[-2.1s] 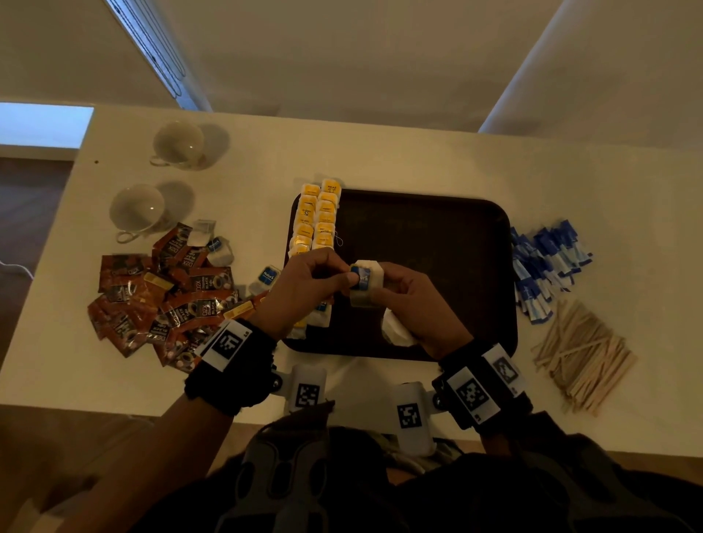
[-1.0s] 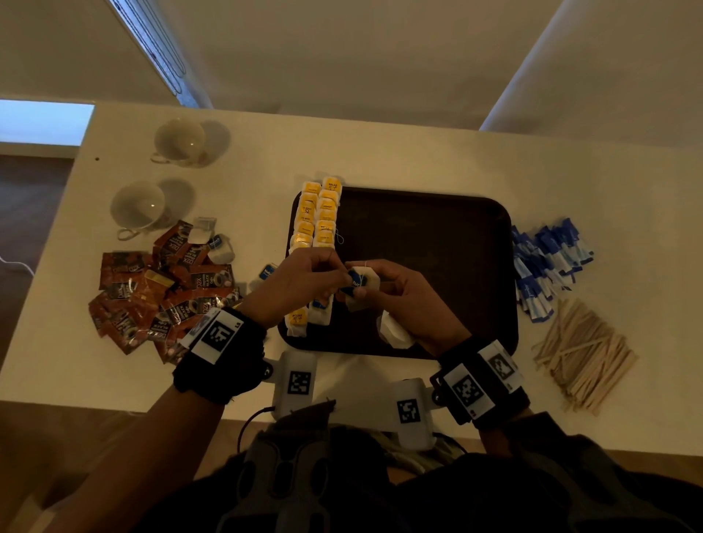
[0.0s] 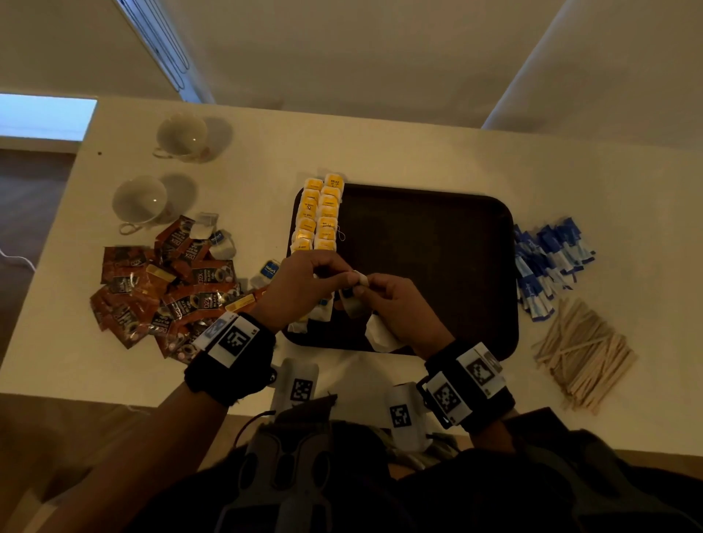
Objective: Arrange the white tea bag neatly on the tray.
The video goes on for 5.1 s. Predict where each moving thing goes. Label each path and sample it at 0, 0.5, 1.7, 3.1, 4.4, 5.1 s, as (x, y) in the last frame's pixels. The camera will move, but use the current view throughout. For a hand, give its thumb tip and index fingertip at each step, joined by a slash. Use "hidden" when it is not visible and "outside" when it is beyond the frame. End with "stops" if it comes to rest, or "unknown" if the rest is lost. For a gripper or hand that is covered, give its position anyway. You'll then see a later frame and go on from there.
white tea bag with blue tag: (355, 293) (347, 285) (321, 304) hidden hidden hidden
white tea bag with blue tag: (380, 335) (375, 335) (381, 321) (361, 299) (357, 301) (322, 306)
white tea bag with blue tag: hidden hidden hidden (377, 327) (366, 316) (372, 319)
left hand: (354, 275)/(356, 275) (341, 275)/(339, 273) (324, 312)/(323, 294) (350, 290)/(354, 291) (359, 298)/(356, 297) (319, 316)/(331, 295)
right hand: (358, 286)/(347, 289) (343, 297)/(342, 298) (384, 312)/(370, 310) (380, 283)/(360, 300) (364, 294)/(361, 287) (374, 311)/(370, 304)

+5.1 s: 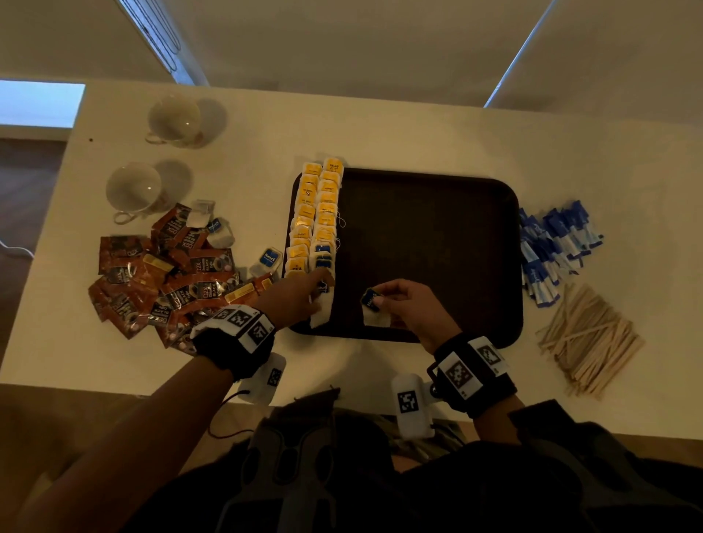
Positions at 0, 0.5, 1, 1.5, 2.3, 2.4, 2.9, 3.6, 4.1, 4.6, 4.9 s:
white tea bag with blue tag: (373, 308) (370, 307) (364, 302) (361, 300) (328, 314) (324, 315) (319, 307) (322, 300) (319, 305) (320, 301) (320, 297)
left hand: (320, 305)/(331, 283) (328, 314)/(334, 297) (339, 296)/(341, 283) (357, 300)/(359, 299) (322, 303)/(327, 302) (318, 304)/(321, 303) (317, 295)/(310, 287) (320, 300)/(307, 291) (301, 314)/(283, 280) (293, 292)/(290, 290) (294, 273)/(288, 272)
right hand: (375, 299)/(372, 292) (376, 299)/(369, 284) (369, 296)/(362, 285) (363, 288)/(365, 281) (336, 314)/(334, 309) (335, 318)/(333, 317) (333, 316)/(336, 303) (329, 292)/(332, 296) (315, 306)/(332, 291) (314, 298)/(332, 291) (316, 292)/(333, 285)

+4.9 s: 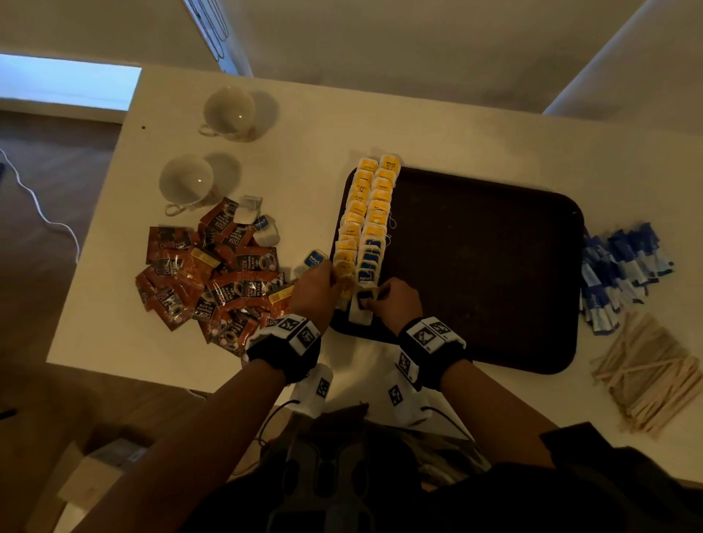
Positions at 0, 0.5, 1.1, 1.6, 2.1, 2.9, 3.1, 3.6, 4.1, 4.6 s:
white tea bag with yellow tag: (248, 209) (248, 209) (248, 209) (248, 209) (248, 209) (248, 209) (248, 209) (248, 209) (252, 219) (255, 229)
left hand: (341, 278)/(334, 277) (346, 277)/(332, 264) (333, 259)/(324, 251) (355, 213)/(343, 209) (352, 207)/(342, 206) (340, 289)/(328, 288) (337, 283)/(328, 284) (288, 233)/(283, 233) (260, 215)/(245, 197) (258, 225)/(261, 217)
right hand: (361, 300)/(377, 293) (361, 297)/(375, 294) (364, 281)/(381, 282) (378, 230)/(384, 236) (381, 227)/(382, 232) (357, 304)/(376, 305) (358, 301)/(375, 303) (369, 299)/(383, 309) (322, 259)/(328, 262) (312, 252)/(317, 241)

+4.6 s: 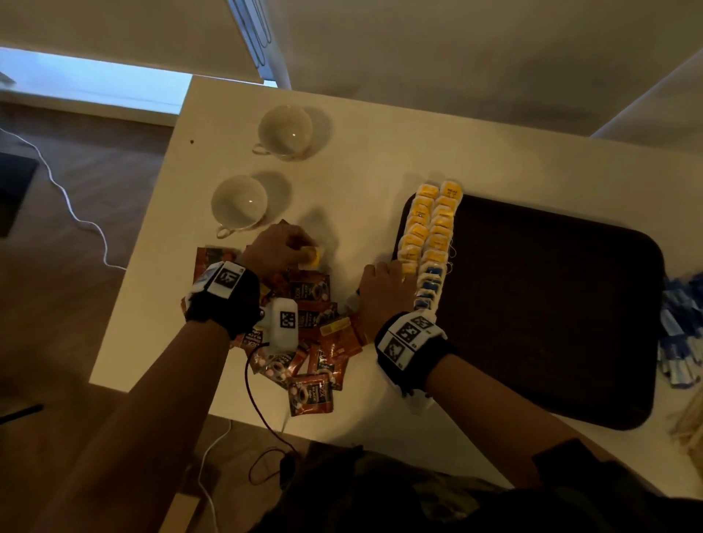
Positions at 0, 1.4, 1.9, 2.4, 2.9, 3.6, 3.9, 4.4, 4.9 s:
white tea bag with blue tag: hidden (454, 315) (473, 319) (478, 342) (485, 346) (486, 336) (486, 338) (479, 337) (474, 337)
white tea bag with blue tag: hidden (328, 270) (375, 278) hidden hidden (465, 348) (467, 351) (461, 353) (447, 349)
white tea bag with yellow tag: (310, 257) (323, 262) (375, 273) (456, 351) (461, 359) (400, 326) (400, 321) stops
left hand: (313, 253)/(315, 244) (322, 260)/(312, 253) (373, 287)/(363, 280) (455, 345)/(458, 333) (458, 350)/(451, 340) (398, 334)/(401, 325) (401, 329)/(401, 317) (429, 316)/(419, 313) (431, 340)/(432, 342)
right hand: (368, 284)/(372, 271) (449, 316)/(452, 311) (465, 316)/(465, 312) (483, 340)/(457, 338) (480, 350)/(466, 342) (479, 337)/(471, 332) (480, 339)/(473, 333) (471, 340)/(462, 337) (472, 336)/(460, 329)

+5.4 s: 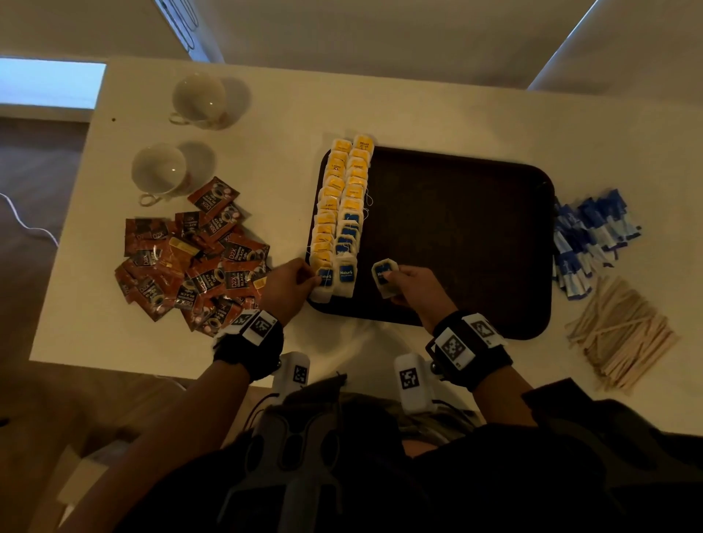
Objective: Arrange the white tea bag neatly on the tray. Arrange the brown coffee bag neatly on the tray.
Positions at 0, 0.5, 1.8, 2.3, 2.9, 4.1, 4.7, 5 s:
white tea bag with blue tag: (386, 276) (366, 283) (346, 288) stops
bunch of brown coffee sachets: (156, 247) (156, 247) (156, 247) (156, 247) (156, 247) (165, 242) (175, 236) (180, 222)
left hand: (318, 277)/(313, 275) (328, 293)/(317, 283) (340, 286)/(328, 281) (320, 265)/(304, 258) (320, 269)/(311, 267) (185, 241)/(116, 224) (166, 231)/(149, 233) (169, 217)/(156, 218)
right hand: (388, 272)/(380, 274) (366, 280)/(366, 277) (358, 291)/(358, 291) (347, 284)/(355, 291) (345, 285)/(356, 283) (368, 262)/(370, 258) (398, 260)/(396, 254) (388, 247)/(386, 241)

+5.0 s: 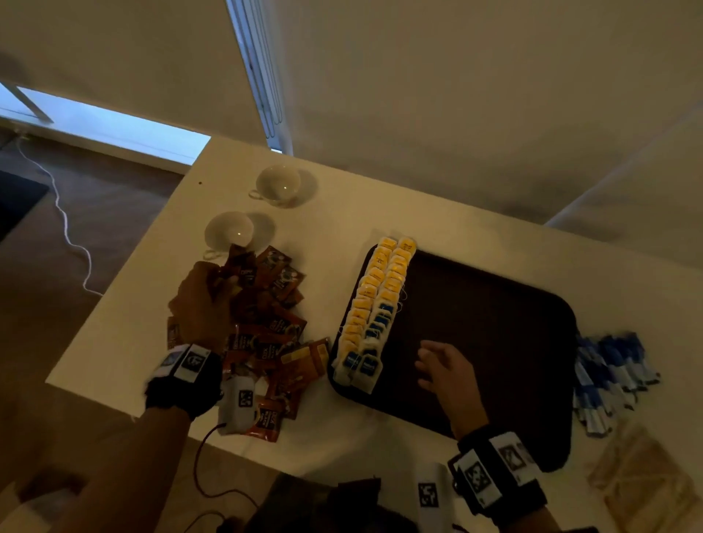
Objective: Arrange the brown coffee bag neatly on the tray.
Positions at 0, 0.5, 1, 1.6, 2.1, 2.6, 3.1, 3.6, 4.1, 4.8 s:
bunch of brown coffee sachets: (233, 280) (403, 332) (435, 359) (482, 318) (567, 269) (546, 317) (514, 354) (498, 347) (499, 354) (482, 362)
brown coffee sachet: hidden hidden hidden (455, 274) (522, 202) (502, 247) (434, 252) (424, 263) (436, 267) (436, 267)
brown coffee sachet: hidden hidden hidden hidden hidden (397, 358) (397, 358) (397, 358) (397, 358) (429, 312)
left hand: (233, 278)/(221, 276) (393, 314)/(381, 308) (427, 334)/(413, 313) (461, 274)/(469, 274) (513, 198)/(497, 205) (488, 222)/(482, 231) (427, 239)/(425, 235) (418, 248)/(417, 244) (433, 339)/(437, 321) (429, 320)/(427, 305)
right hand: (422, 346)/(419, 339) (431, 301)/(419, 287) (428, 337)/(443, 317) (490, 295)/(492, 267) (555, 234)/(570, 197) (528, 284)/(546, 251) (496, 336)/(518, 315) (486, 334)/(507, 317) (487, 341)/(506, 326) (473, 344)/(485, 335)

